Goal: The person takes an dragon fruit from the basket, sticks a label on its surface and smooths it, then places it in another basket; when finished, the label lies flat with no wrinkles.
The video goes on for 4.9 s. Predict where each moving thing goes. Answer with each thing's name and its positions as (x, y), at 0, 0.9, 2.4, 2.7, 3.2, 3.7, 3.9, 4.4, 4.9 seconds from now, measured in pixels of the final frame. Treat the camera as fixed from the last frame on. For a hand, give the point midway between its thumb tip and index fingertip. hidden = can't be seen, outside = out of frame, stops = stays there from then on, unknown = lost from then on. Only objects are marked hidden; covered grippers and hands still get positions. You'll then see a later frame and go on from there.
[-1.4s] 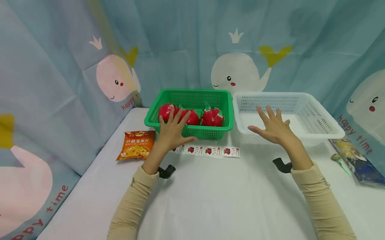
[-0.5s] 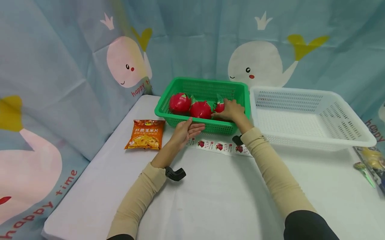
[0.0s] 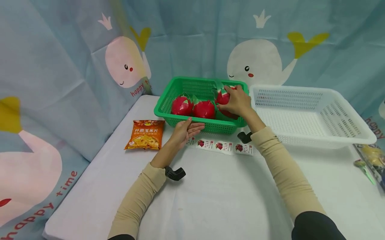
red dragon fruit: (226, 100) (230, 171) (236, 171) stops
white label backing strip: (216, 145) (216, 145) (221, 144) (225, 146) (235, 144) (234, 144) (231, 146) stops
dragon fruit sticker label: (190, 142) (190, 142) (193, 138) (198, 138) (219, 133) (222, 135) (228, 131) (240, 136) (242, 143)
dragon fruit sticker label: (205, 143) (205, 143) (212, 142) (217, 145) (232, 142) (232, 142) (230, 146) (219, 145) (219, 145)
dragon fruit sticker label: (224, 147) (224, 147) (231, 147) (235, 150) (243, 151) (244, 150) (243, 153) (240, 149) (240, 149)
left hand: (191, 119) (192, 117) (183, 133) (188, 129) (210, 123) (211, 125) (202, 124) (203, 127) (233, 138)
right hand: (217, 96) (222, 177) (245, 147) (247, 144) (218, 129) (222, 132) (227, 127) (238, 131) (242, 141)

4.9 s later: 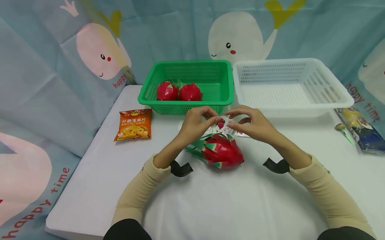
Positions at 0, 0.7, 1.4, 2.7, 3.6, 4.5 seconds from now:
red dragon fruit: (223, 151) (223, 151) (225, 150) (223, 150) (218, 153) (229, 147)
dragon fruit sticker label: (224, 124) (235, 155) (231, 154) (231, 154) (228, 156) (242, 153)
left hand: (216, 120) (221, 153) (226, 153) (223, 153) (178, 112) (169, 104)
right hand: (225, 122) (237, 149) (233, 153) (237, 160) (216, 146) (214, 139)

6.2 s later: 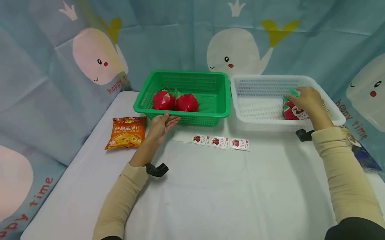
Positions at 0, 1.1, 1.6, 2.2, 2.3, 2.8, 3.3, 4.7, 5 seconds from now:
red dragon fruit: (187, 103) (184, 102) (201, 92) (221, 154) (219, 163) (214, 166) stops
white label backing strip: (211, 141) (211, 141) (211, 141) (211, 141) (211, 141) (211, 141) (210, 139) (220, 143) (218, 145)
dragon fruit sticker label: (201, 139) (201, 139) (201, 139) (201, 139) (201, 139) (201, 139) (203, 138) (227, 133) (229, 138)
dragon fruit sticker label: (220, 142) (220, 142) (220, 142) (220, 142) (220, 142) (220, 142) (221, 143) (231, 147) (226, 147)
left hand: (167, 113) (166, 112) (166, 112) (166, 112) (166, 112) (166, 111) (179, 124) (180, 130) (196, 130)
right hand: (288, 89) (182, 96) (198, 84) (219, 148) (216, 159) (212, 152) (222, 144) (225, 129) (225, 132)

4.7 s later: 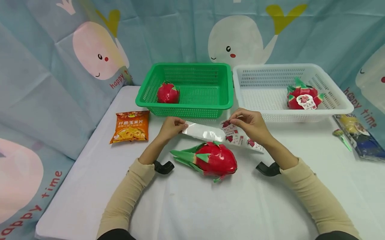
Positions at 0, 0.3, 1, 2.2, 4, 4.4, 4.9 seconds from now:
dragon fruit sticker label: (229, 126) (232, 130) (229, 155) (226, 158) (225, 160) (222, 160) (229, 163)
left hand: (183, 124) (198, 124) (218, 151) (219, 159) (200, 135) (166, 108) (165, 108)
right hand: (227, 122) (227, 125) (235, 148) unknown

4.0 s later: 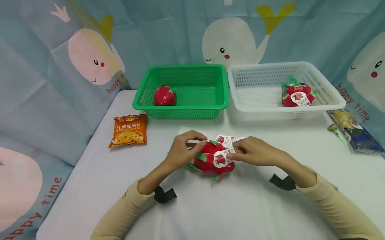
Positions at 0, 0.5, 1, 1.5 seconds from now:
red dragon fruit: (214, 159) (212, 161) (216, 159) (275, 85)
dragon fruit sticker label: (222, 159) (219, 159) (226, 162) (279, 89)
left hand: (197, 135) (163, 110) stops
right hand: (231, 159) (198, 161) (200, 152) (269, 68)

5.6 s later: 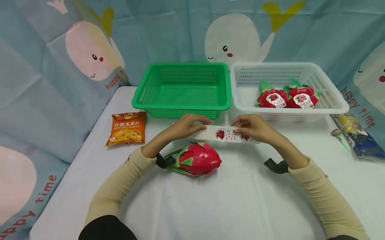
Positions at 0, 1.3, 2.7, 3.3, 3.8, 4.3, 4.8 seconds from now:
white label backing strip: (217, 134) (202, 133) stops
dragon fruit sticker label: (225, 135) (227, 130) (205, 157) stops
left hand: (205, 127) (193, 124) (191, 158) (199, 160) stops
right hand: (231, 132) (222, 123) (208, 149) (213, 158) (214, 163) (215, 163) (219, 161)

